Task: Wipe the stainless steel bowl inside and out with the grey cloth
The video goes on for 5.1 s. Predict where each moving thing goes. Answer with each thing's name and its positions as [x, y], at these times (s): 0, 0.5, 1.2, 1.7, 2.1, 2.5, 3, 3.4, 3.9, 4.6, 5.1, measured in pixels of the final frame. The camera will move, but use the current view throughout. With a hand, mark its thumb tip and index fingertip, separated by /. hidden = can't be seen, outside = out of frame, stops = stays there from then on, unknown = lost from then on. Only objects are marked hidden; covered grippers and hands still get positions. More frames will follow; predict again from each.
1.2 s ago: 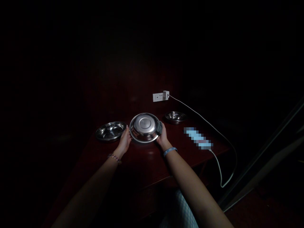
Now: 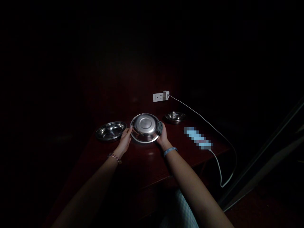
stainless steel bowl: [145, 128] [145, 128] [145, 128] [145, 124] [144, 124] [141, 129] [144, 124] [145, 124] [140, 131] [145, 125] [144, 126]
left hand: [133, 125]/[132, 130] [133, 125]/[127, 129] [129, 125]/[127, 128] [132, 125]/[135, 128] [131, 126]/[133, 127] [126, 125]/[129, 126] [129, 127]/[133, 127] [131, 127]/[133, 127] [125, 126]/[128, 125] [131, 128]/[132, 126] [131, 128]/[132, 128]
right hand: [159, 120]/[157, 122] [160, 120]/[157, 123] [159, 119]/[157, 123] [159, 119]/[157, 120] [158, 118]/[155, 121] [155, 119]/[152, 122] [159, 119]/[154, 119] [159, 119]/[155, 120] [153, 120]/[150, 122] [158, 119]/[155, 120] [157, 119]/[154, 121]

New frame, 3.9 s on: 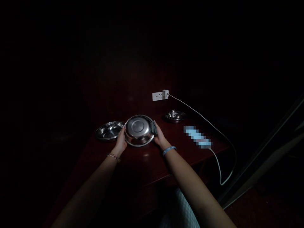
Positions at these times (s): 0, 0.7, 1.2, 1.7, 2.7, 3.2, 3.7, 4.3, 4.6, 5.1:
stainless steel bowl: [140, 130] [145, 125] [143, 125] [140, 132] [144, 127] [142, 127] [140, 132] [146, 125] [144, 126] [141, 132]
left hand: [125, 126]/[127, 125] [130, 127]/[132, 126] [131, 128]/[131, 128] [126, 127]/[128, 127] [129, 128]/[134, 127] [128, 127]/[131, 126] [127, 127]/[130, 126] [132, 128]/[135, 128] [130, 127]/[133, 127] [127, 126]/[131, 123]
right hand: [152, 119]/[149, 122] [157, 118]/[154, 120] [156, 118]/[153, 120] [152, 119]/[150, 122] [157, 120]/[153, 120] [154, 119]/[152, 121] [152, 120]/[151, 122] [159, 120]/[156, 119] [157, 120]/[155, 120] [152, 121]/[151, 122]

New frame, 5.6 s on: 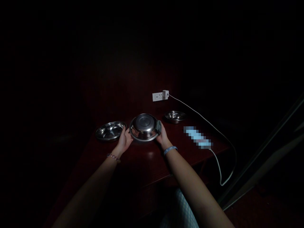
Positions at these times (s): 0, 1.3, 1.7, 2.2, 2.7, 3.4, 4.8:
stainless steel bowl: [144, 127] [141, 133] [145, 127] [144, 128] [141, 132] [146, 127] [144, 128]
left hand: [126, 126]/[134, 125] [127, 126]/[131, 125] [131, 128]/[135, 127] [131, 128]/[133, 128] [128, 126]/[130, 126] [132, 127]/[135, 128] [128, 128]/[133, 128]

